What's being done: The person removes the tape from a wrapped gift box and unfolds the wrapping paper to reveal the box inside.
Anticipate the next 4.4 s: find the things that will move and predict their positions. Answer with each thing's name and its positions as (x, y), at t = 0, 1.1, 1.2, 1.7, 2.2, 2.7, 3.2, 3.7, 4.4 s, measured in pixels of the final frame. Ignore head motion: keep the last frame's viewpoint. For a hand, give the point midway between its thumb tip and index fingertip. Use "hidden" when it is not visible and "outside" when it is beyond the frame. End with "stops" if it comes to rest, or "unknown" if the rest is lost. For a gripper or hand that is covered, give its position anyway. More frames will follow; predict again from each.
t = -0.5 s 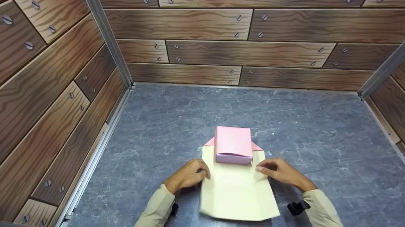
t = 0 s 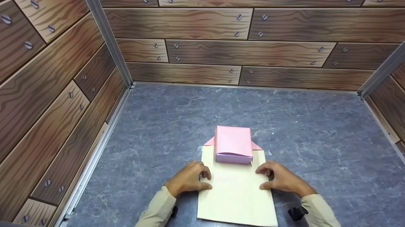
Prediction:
left hand: (217, 184) (241, 173) (240, 171) (236, 162) (230, 143) (226, 125) (221, 119) (220, 129) (220, 132)
right hand: (261, 180) (249, 168) (250, 167) (250, 160) (253, 145) (251, 130) (254, 124) (256, 130) (256, 137)

